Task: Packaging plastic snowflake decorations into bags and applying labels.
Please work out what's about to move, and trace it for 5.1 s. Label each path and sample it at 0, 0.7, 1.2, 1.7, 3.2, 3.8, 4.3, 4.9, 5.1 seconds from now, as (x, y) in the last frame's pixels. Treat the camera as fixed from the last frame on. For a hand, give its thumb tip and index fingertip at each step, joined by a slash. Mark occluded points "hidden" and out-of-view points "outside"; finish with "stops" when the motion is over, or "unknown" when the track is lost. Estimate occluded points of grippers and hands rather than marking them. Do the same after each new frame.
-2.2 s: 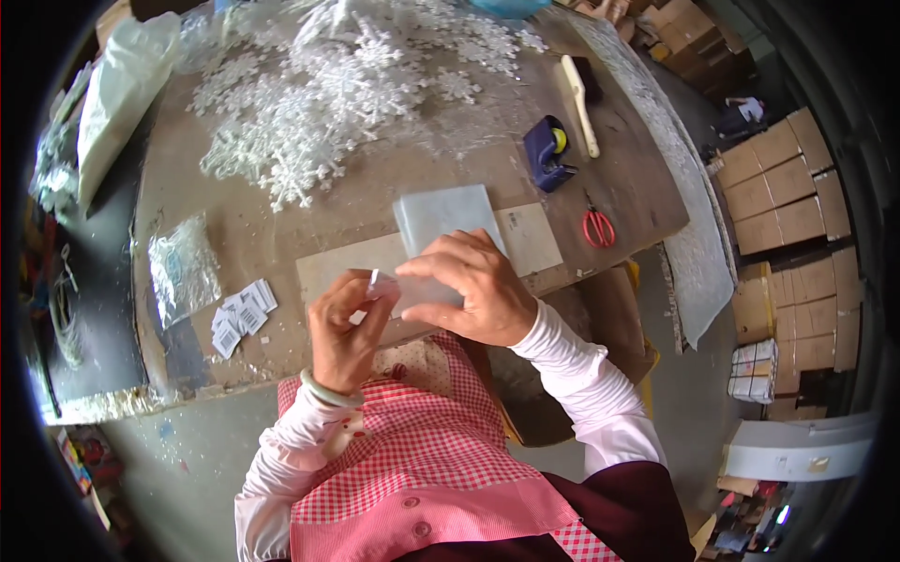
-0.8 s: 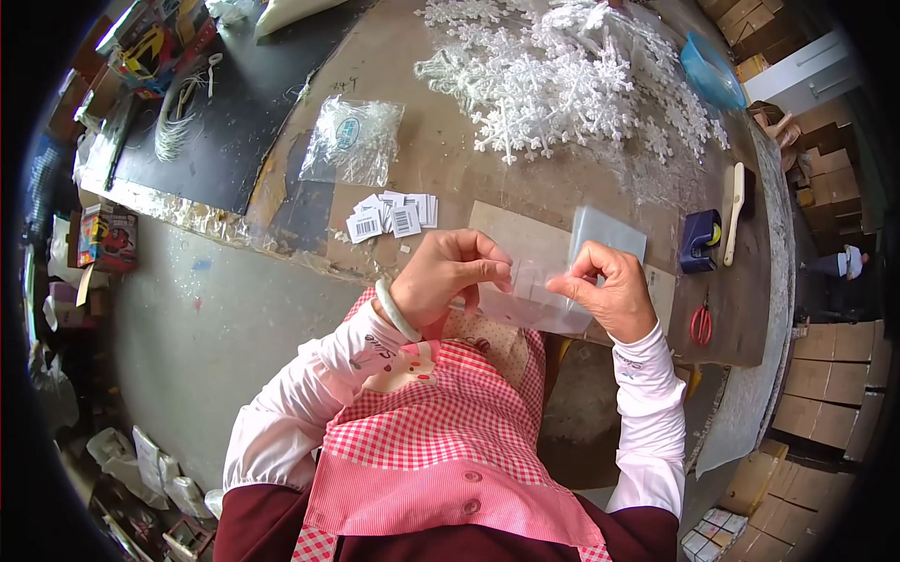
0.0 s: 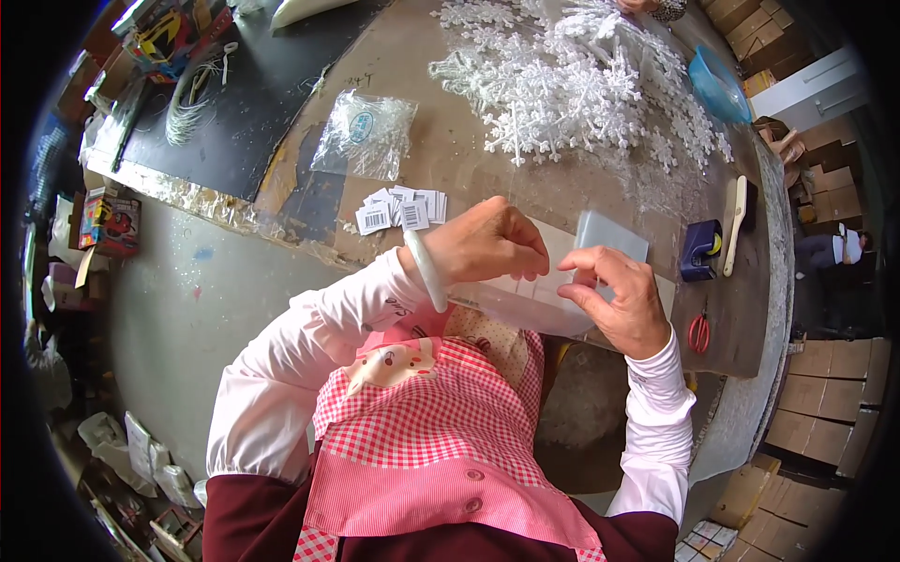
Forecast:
clear plastic bag: (534, 295) (544, 270) (566, 230) (573, 204) (541, 265) stops
left hand: (547, 266)/(548, 268) (538, 228)/(551, 221) (535, 246)/(553, 241) (539, 224)/(561, 201) (427, 236)/(430, 214) (416, 236)/(412, 209) (367, 190)/(366, 186) (406, 168)/(408, 159) (404, 169)/(407, 156)
right hand: (572, 286)/(580, 264) (581, 295)/(580, 275) (588, 253)/(580, 243) (604, 243)/(587, 216) (466, 220)/(463, 211) (436, 220)/(443, 213) (451, 186)/(443, 178) (427, 162)/(432, 163) (445, 178)/(451, 181)

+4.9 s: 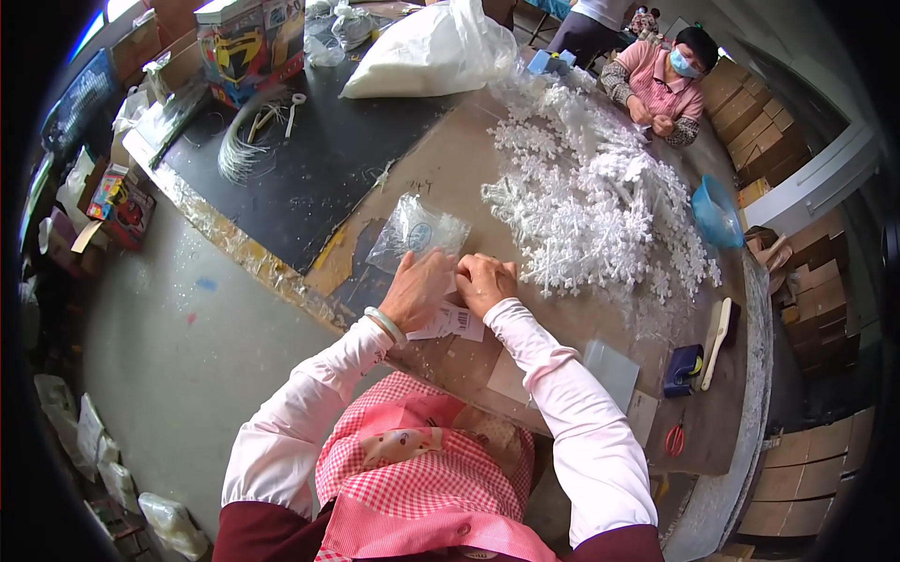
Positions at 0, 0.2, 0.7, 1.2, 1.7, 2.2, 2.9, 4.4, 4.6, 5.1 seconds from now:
white barcode tag: hidden hidden (458, 315) (497, 342) (537, 403) (542, 395) (536, 376) (574, 436) stops
left hand: (451, 278)/(454, 271) (448, 278)/(451, 266) (437, 270)/(437, 267) (499, 333)/(502, 337) (544, 390)/(548, 391) (544, 382)/(543, 380) (538, 379)/(543, 366) (506, 376)/(521, 363) (500, 309)/(502, 302) (503, 283)/(499, 276)
right hand: (467, 274)/(471, 275) (483, 293)/(486, 296) (489, 318)/(492, 318) (515, 353)/(514, 349) (557, 377)/(549, 371) (563, 392)/(569, 390) (562, 390)/(571, 392) (586, 440)/(589, 437) stops

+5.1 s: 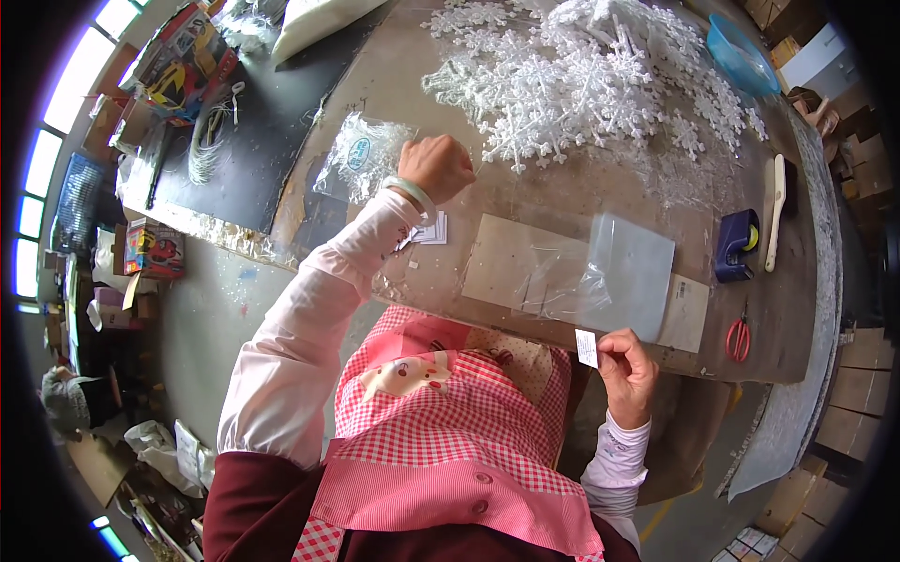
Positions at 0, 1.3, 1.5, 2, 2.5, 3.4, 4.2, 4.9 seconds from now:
white plastic snowflake: (517, 142) (504, 152) (499, 157) (496, 157) (489, 165) (496, 173) stops
left hand: (473, 177)/(468, 171) (482, 185)/(481, 189) (478, 187)/(479, 192) (473, 205)/(477, 203) (486, 200)/(485, 194) (495, 209)/(487, 197) (494, 217)/(484, 203) (490, 217)/(473, 208)
right hand: (605, 349)/(607, 347) (499, 199)/(503, 197) (499, 203)/(501, 200) (489, 205)/(489, 207) (518, 192)/(514, 179) (510, 208)/(509, 205) (509, 217)/(511, 216) (503, 220)/(506, 219)

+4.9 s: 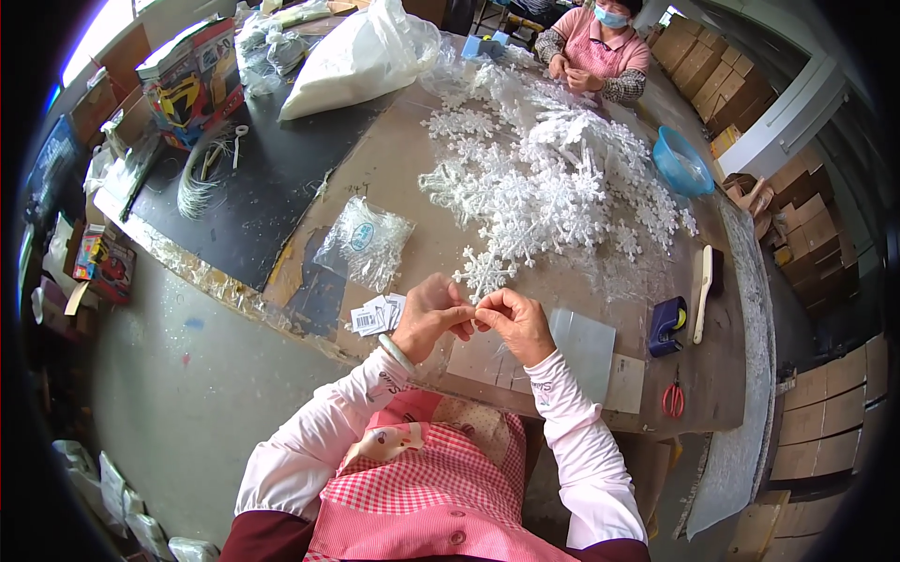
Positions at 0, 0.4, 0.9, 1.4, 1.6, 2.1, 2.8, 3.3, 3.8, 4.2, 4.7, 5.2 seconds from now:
clear plastic bag: (512, 368) (512, 368) (512, 368) (512, 368) (512, 368) (524, 358) (558, 367) (559, 373) (558, 375) (561, 380) (554, 384) (548, 392)
white barcode tag: hidden hidden (449, 317) (464, 317) (491, 316) (562, 383) (546, 367) (582, 361) hidden hidden hidden hidden
white plastic snowflake: (484, 274) (483, 273) (485, 274) (498, 267) (531, 263) (618, 302) (630, 300) (635, 291) (623, 307) (570, 347) (544, 373) (531, 389)
left hand: (480, 307)/(465, 298) (484, 316)/(474, 309) (445, 323)/(441, 312) (455, 328)/(456, 322) (473, 341)/(474, 329) (498, 373)/(496, 350) (510, 354)/(521, 353) (504, 364)/(519, 361) (514, 364)/(524, 355) (518, 371)/(529, 359) (508, 358)/(533, 349) (507, 353)/(513, 348)
right hand: (486, 310)/(488, 310) (496, 300)/(497, 307) (520, 286)/(530, 280) (530, 272)/(532, 271) (576, 274)/(575, 273) (647, 337)/(651, 332) (654, 341)/(660, 334) (658, 335)/(665, 327) (647, 344)/(656, 337) (605, 366)/(617, 357) (592, 379)/(580, 366) (588, 390)/(573, 375)

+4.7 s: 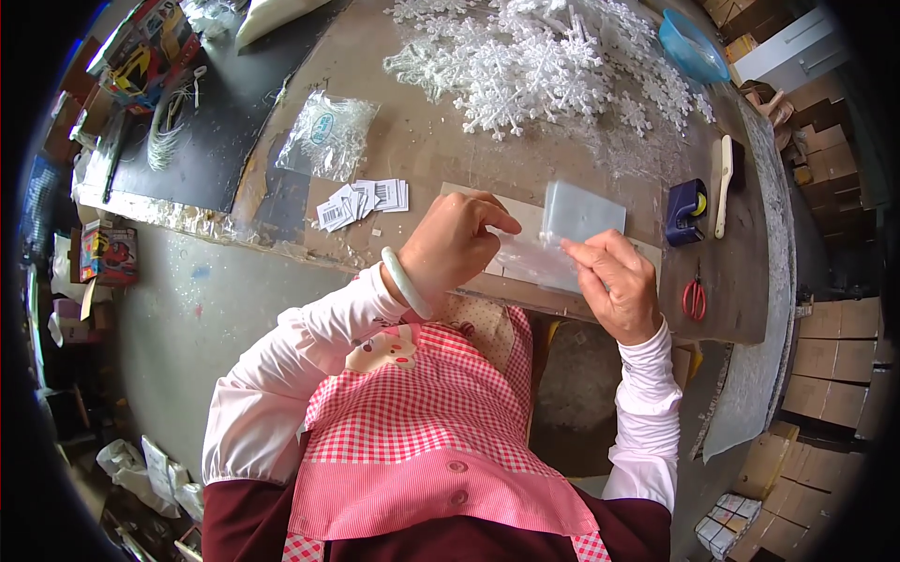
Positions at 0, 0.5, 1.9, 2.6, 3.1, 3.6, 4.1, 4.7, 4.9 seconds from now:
clear plastic bag: (534, 264) (529, 277) (530, 273) (530, 282) (528, 286) (546, 288) (540, 290) (553, 268) (555, 263)
white barcode tag: hidden hidden (513, 319) (519, 335) (524, 329) (530, 330) (529, 332) hidden hidden
white plastic snowflake: (534, 256) (521, 276) (516, 283) (526, 291) (528, 290) (531, 298) (524, 295) (544, 274) (545, 275)
left hand: (490, 239)/(520, 227) (492, 235)/(499, 228) (511, 268)/(517, 271) (515, 287)/(517, 268) (522, 282)/(526, 274) (526, 274)/(532, 280) (513, 269)/(522, 276) (529, 248)/(538, 240) (570, 248)/(578, 224)
right hand: (595, 264)/(577, 245) (590, 277)/(569, 258) (608, 265)/(596, 251) (584, 278)/(592, 270) (581, 272)/(582, 258) (594, 267)/(604, 224) (633, 227)/(623, 205) (607, 258)/(611, 251) (604, 255)/(611, 241)

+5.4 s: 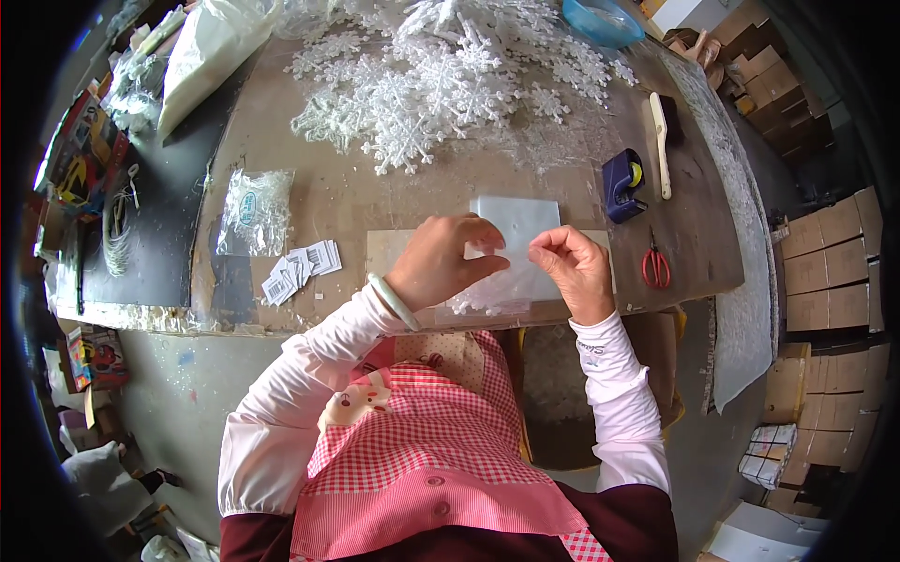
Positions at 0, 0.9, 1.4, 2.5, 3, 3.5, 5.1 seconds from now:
left hand: (506, 253)/(505, 244) (502, 227)/(504, 202) (498, 253)/(498, 251) (509, 270)/(508, 267) (507, 269)/(511, 266) (508, 255)/(512, 250) (502, 262)/(507, 258)
right hand: (537, 252)/(543, 242) (539, 258)/(547, 227) (547, 264)/(552, 227) (645, 188)/(643, 196) (663, 204)/(660, 207) (652, 217)/(652, 224) (525, 232)/(541, 210)

